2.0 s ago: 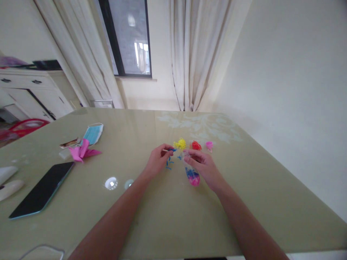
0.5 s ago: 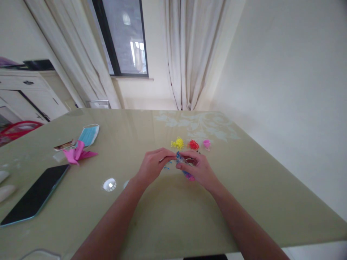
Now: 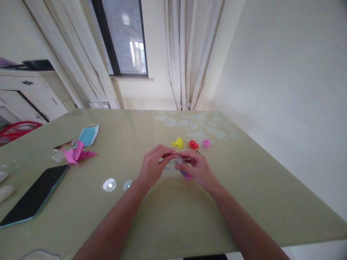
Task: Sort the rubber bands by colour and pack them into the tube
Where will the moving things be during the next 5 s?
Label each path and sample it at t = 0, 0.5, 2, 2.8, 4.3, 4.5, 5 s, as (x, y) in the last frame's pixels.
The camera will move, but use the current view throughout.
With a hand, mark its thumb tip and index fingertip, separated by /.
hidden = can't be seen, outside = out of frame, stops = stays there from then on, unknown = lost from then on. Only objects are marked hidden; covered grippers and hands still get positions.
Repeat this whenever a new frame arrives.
clear plastic tube: (184, 169) (183, 169) (184, 165) (194, 156) (188, 168) (186, 168) (185, 163)
bunch of blue rubber bands: hidden hidden hidden (179, 157) (170, 154) (172, 150) (177, 157)
left hand: (175, 155)/(176, 153) (174, 157)/(177, 153) (172, 156)/(180, 151) (172, 160)/(176, 158) (168, 153)/(170, 156) (169, 150)/(171, 151) (172, 156)/(182, 154)
right hand: (175, 167)/(175, 155) (176, 166)/(176, 155) (178, 163)/(179, 151) (190, 149)/(193, 141) (180, 158)/(181, 151) (177, 162)/(178, 153) (175, 163)/(176, 153)

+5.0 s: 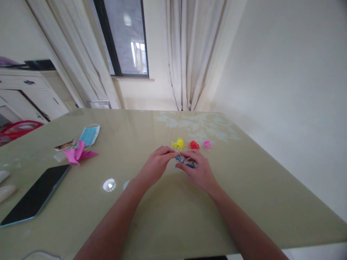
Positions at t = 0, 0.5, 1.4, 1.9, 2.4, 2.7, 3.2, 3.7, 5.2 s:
clear plastic tube: (187, 164) (185, 162) (192, 161) (197, 156) (198, 156) (198, 157) (194, 157) (195, 157) (194, 161)
left hand: (173, 157)/(183, 155) (176, 155)/(178, 154) (168, 160)/(170, 154) (178, 164)/(183, 156) (183, 160)/(185, 161) (179, 161)/(180, 157) (185, 170)/(186, 157) (184, 165)/(183, 156) (180, 159)/(181, 162)
right hand: (176, 164)/(177, 154) (175, 165)/(177, 154) (186, 155)/(188, 146) (194, 146)/(196, 140) (195, 145)/(196, 140) (194, 146)/(195, 141) (191, 148)/(193, 142) (193, 147)/(194, 142) (190, 150)/(190, 145)

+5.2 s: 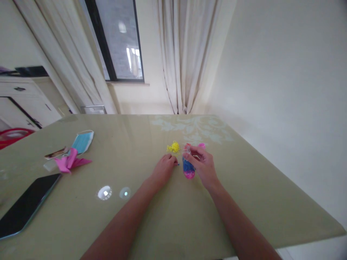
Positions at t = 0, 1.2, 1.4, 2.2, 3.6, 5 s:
clear plastic tube: (188, 164) (184, 170) (183, 169) (160, 155) (154, 155) (156, 156)
bunch of yellow rubber bands: hidden hidden hidden hidden (175, 146) (163, 150)
left hand: (176, 162)/(177, 165) (174, 155)/(178, 156) (174, 155)/(179, 155) (168, 160)/(164, 148) (160, 157)/(156, 150) (159, 157)/(157, 147)
right hand: (184, 153)/(185, 148) (175, 164)/(176, 154) (174, 165)/(175, 156) (180, 153)/(179, 149) (175, 144)/(173, 145) (165, 148)/(164, 148)

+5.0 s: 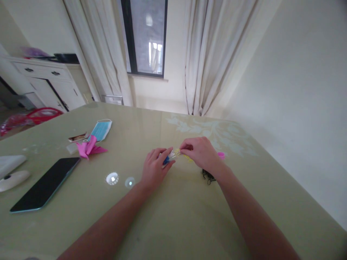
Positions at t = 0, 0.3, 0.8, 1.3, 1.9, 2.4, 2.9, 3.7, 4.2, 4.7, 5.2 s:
bunch of yellow rubber bands: (178, 152) (176, 153) (173, 157) (169, 154) (170, 155) (169, 156) hidden hidden hidden hidden hidden
bunch of yellow rubber bands: hidden hidden hidden hidden hidden hidden hidden hidden (184, 152) (185, 142) (180, 148)
right hand: (181, 151)/(180, 151) (180, 149)/(178, 152) (181, 146)/(178, 147) (188, 144)/(184, 141) (189, 147)/(187, 148) (187, 143)/(185, 142) (181, 151)/(180, 152) (181, 144)/(178, 144) (187, 153)/(185, 152) (186, 143)/(184, 143) (181, 149)/(180, 150)

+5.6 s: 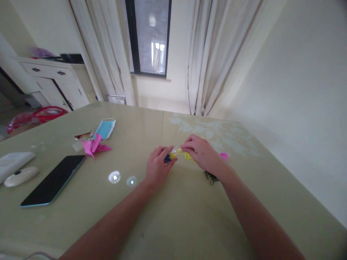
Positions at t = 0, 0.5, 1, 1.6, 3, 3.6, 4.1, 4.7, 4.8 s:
right hand: (184, 148)/(180, 151) (183, 143)/(180, 144) (190, 143)/(187, 141) (189, 145)/(186, 145) (183, 148)/(182, 150) (184, 146)/(181, 147) (187, 144)/(181, 143) (184, 141)/(180, 140) (186, 139)/(182, 138)

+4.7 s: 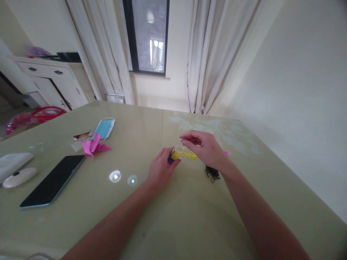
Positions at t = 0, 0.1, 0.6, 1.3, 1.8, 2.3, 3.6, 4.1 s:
bunch of yellow rubber bands: (190, 155) (190, 155) (186, 153) (181, 142) (180, 147) (180, 151) (180, 151) (179, 154)
right hand: (184, 140)/(180, 138) (186, 138)/(183, 136) (189, 153)/(186, 155) (182, 142)/(180, 143) (182, 146)/(180, 149) (183, 147)/(181, 147) (184, 149)/(182, 151) (185, 150)/(184, 153)

